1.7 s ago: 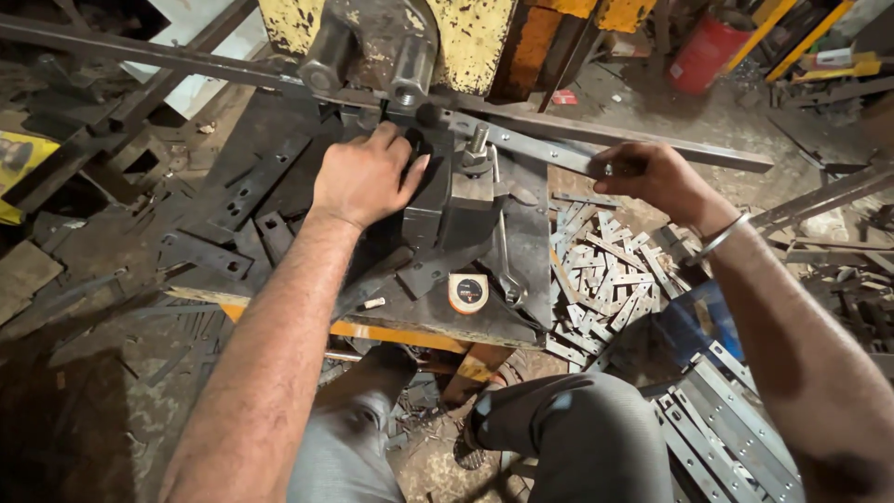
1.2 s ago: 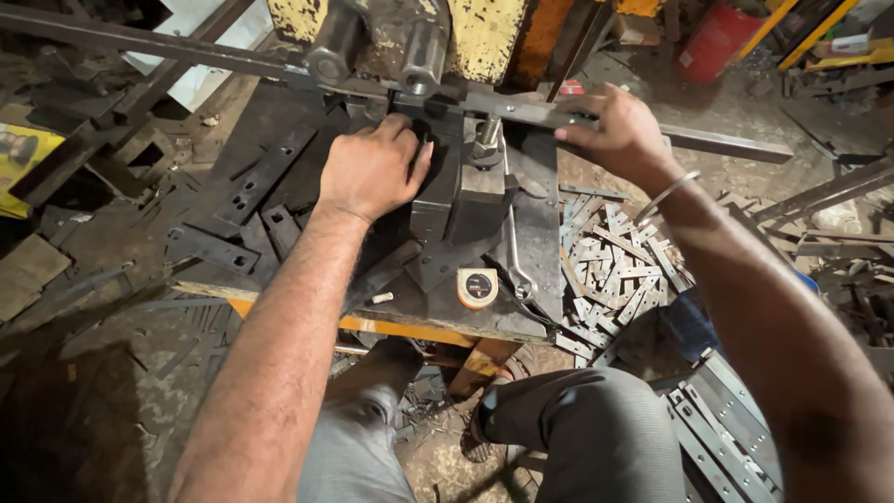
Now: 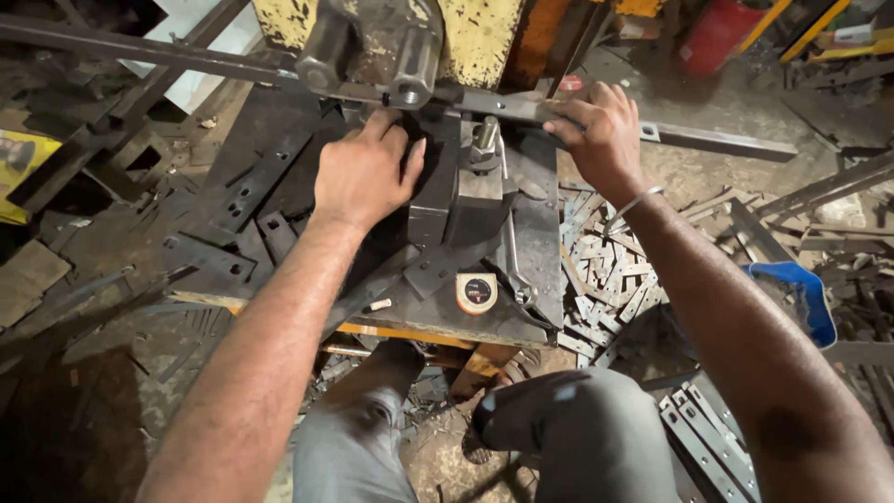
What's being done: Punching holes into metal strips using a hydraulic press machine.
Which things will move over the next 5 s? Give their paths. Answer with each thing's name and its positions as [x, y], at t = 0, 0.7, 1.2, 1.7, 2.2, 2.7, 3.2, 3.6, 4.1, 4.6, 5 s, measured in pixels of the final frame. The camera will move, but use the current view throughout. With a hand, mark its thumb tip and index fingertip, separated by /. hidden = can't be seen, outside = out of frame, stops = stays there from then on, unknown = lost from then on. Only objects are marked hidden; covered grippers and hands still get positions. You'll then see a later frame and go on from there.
flat steel strip with holes: [559, 116] [561, 110] [563, 110] [611, 164] [609, 353] [660, 362] outside [733, 492] stops
flat steel strip with holes: hidden hidden hidden hidden outside outside outside [814, 492] outside [565, 266] [590, 166]
left hand: [423, 142]/[397, 141] [426, 139]/[397, 145] [424, 139]/[398, 144] [405, 164]/[397, 165] [524, 351]/[528, 342] [605, 328]/[596, 315] [577, 316]/[571, 309] [536, 309]/[533, 305] [547, 326]/[547, 324] [518, 218]/[534, 225] [427, 169]/[418, 162]
right hand: [544, 126]/[555, 106] [548, 120]/[553, 105] [551, 128]/[561, 92] [667, 202]/[682, 182] [686, 392]/[711, 358] [712, 474]/[731, 468] outside [754, 493]/[778, 479] [803, 476]/[817, 460] [617, 294]/[629, 252] [648, 206]/[671, 169]

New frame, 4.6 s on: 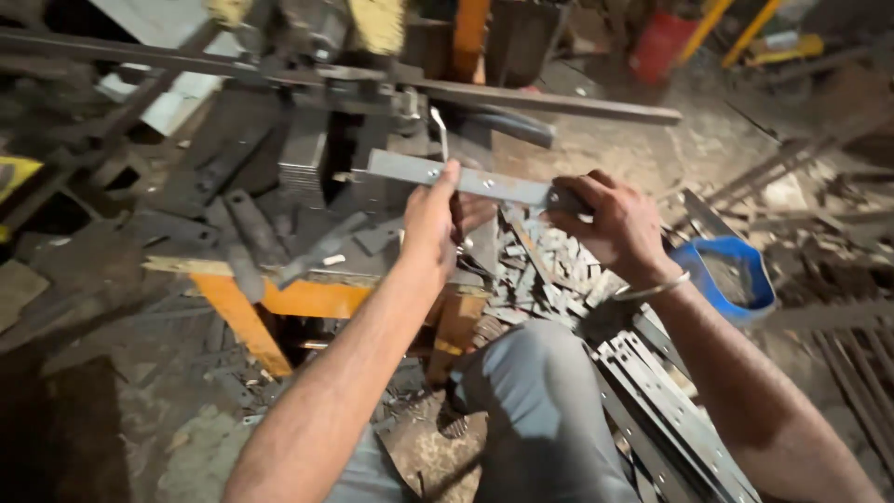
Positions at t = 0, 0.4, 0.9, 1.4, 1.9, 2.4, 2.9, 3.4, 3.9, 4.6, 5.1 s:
flat steel strip with holes: [492, 186] [506, 106] [478, 94] [475, 88] [473, 87] [472, 85] [473, 85] [475, 86] [467, 86] stops
left hand: [459, 165]/[477, 175] [377, 124]/[371, 123] [363, 131]/[353, 125] [358, 128]/[346, 113] [357, 126]/[336, 127] [356, 128]/[335, 128] [356, 124]/[340, 121] [358, 133]/[335, 131] [353, 124]/[337, 124] [355, 126]/[333, 136] [355, 126]/[331, 136]
right hand: [547, 221]/[554, 186] [566, 147]/[582, 115] [518, 122]/[530, 99] [484, 108]/[497, 82] [472, 105]/[473, 78] [460, 102]/[465, 77] stops

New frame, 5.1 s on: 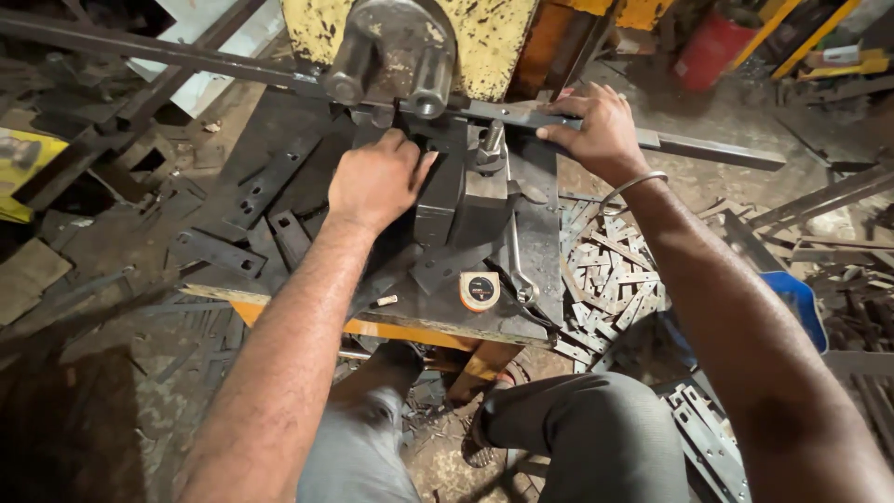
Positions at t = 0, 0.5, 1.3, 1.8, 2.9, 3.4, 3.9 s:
flat steel strip with holes: [562, 124] [567, 122] [593, 190] [561, 157] [727, 387] [785, 454] [738, 393]
left hand: [435, 156]/[405, 163] [436, 156]/[405, 162] [431, 157]/[399, 163] [436, 156]/[403, 162] [417, 174]/[417, 173] unknown
right hand: [540, 135]/[549, 111] [558, 138]/[559, 105] [639, 232]/[638, 218] [606, 202]/[604, 171] [751, 469]/[784, 454] outside [737, 481]/[760, 465]

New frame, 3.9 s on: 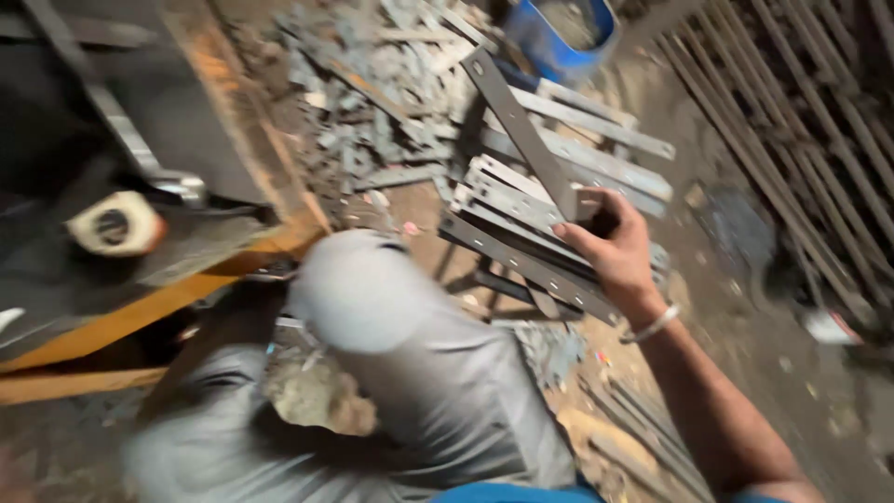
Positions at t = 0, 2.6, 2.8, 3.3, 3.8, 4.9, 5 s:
flat steel strip with holes: [531, 147] hidden outside stops
right hand: [559, 228]/[574, 201] outside outside outside outside outside outside

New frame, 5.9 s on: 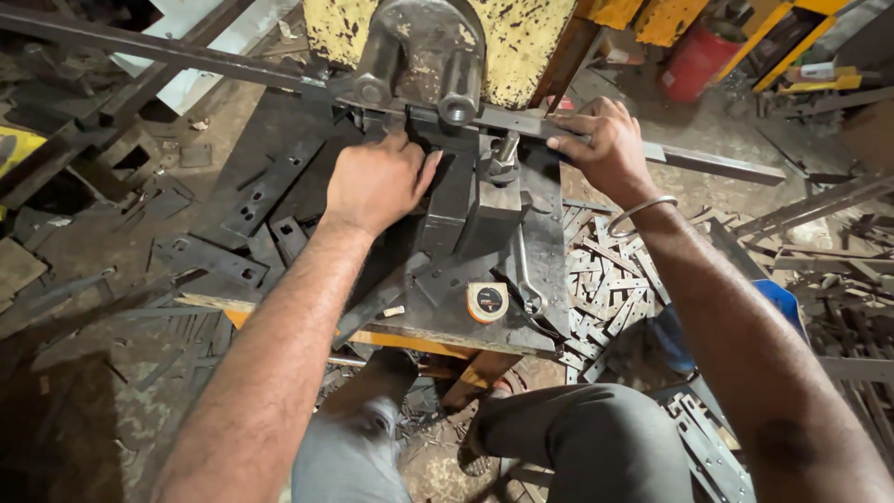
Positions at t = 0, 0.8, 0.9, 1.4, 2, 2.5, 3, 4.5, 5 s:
flat steel strip with holes: [570, 134] [574, 135] [572, 145] [574, 157] [753, 366] [716, 437] [790, 370] [576, 140] [582, 128]
left hand: [439, 159]/[406, 170] [437, 160]/[403, 171] [436, 159]/[401, 171] [431, 157]/[395, 169] [419, 156]/[396, 170] [591, 338]/[584, 339] [607, 344]/[599, 351] [453, 158]/[435, 152] [445, 146]/[421, 150]
right hand: [550, 145]/[558, 121] [556, 151]/[564, 122] [568, 156]/[575, 137] [585, 166]/[582, 144] [791, 391]/[812, 388] [769, 476]/[785, 458] [750, 404]/[745, 365] [622, 167]/[624, 148] [578, 138]/[589, 118]

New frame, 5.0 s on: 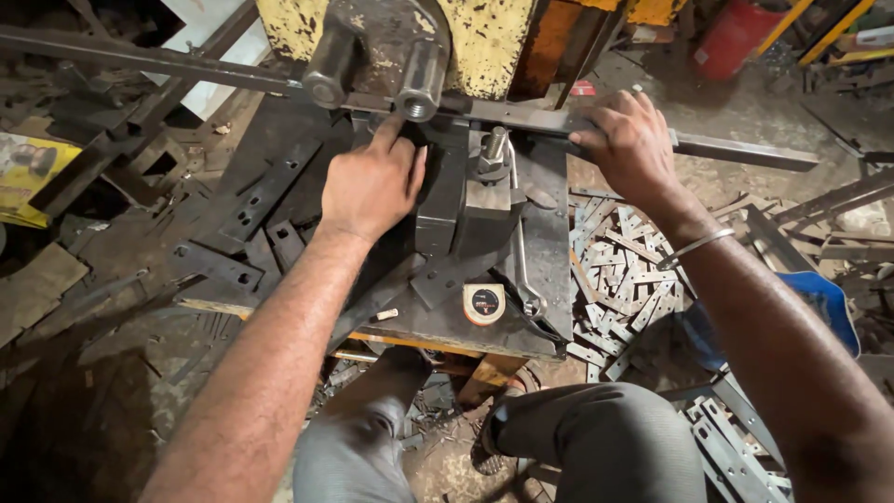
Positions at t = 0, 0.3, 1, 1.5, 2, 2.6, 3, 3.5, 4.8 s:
flat steel strip with holes: [573, 124] [566, 126] [566, 129] [566, 126] [563, 126] [557, 111] hidden hidden [590, 116]
left hand: [424, 153]/[400, 159] [424, 157]/[397, 163] [426, 158]/[400, 161] [424, 159]/[400, 171] [420, 158]/[394, 170] [421, 157]/[391, 165] [392, 156]/[370, 162] [461, 105]/[460, 89] [454, 154]/[424, 153]
right hand: [569, 136]/[580, 114] [562, 142]/[571, 114] [553, 142]/[557, 119] [555, 141]/[560, 119] [552, 134]/[558, 114] [587, 126]/[573, 118] unknown

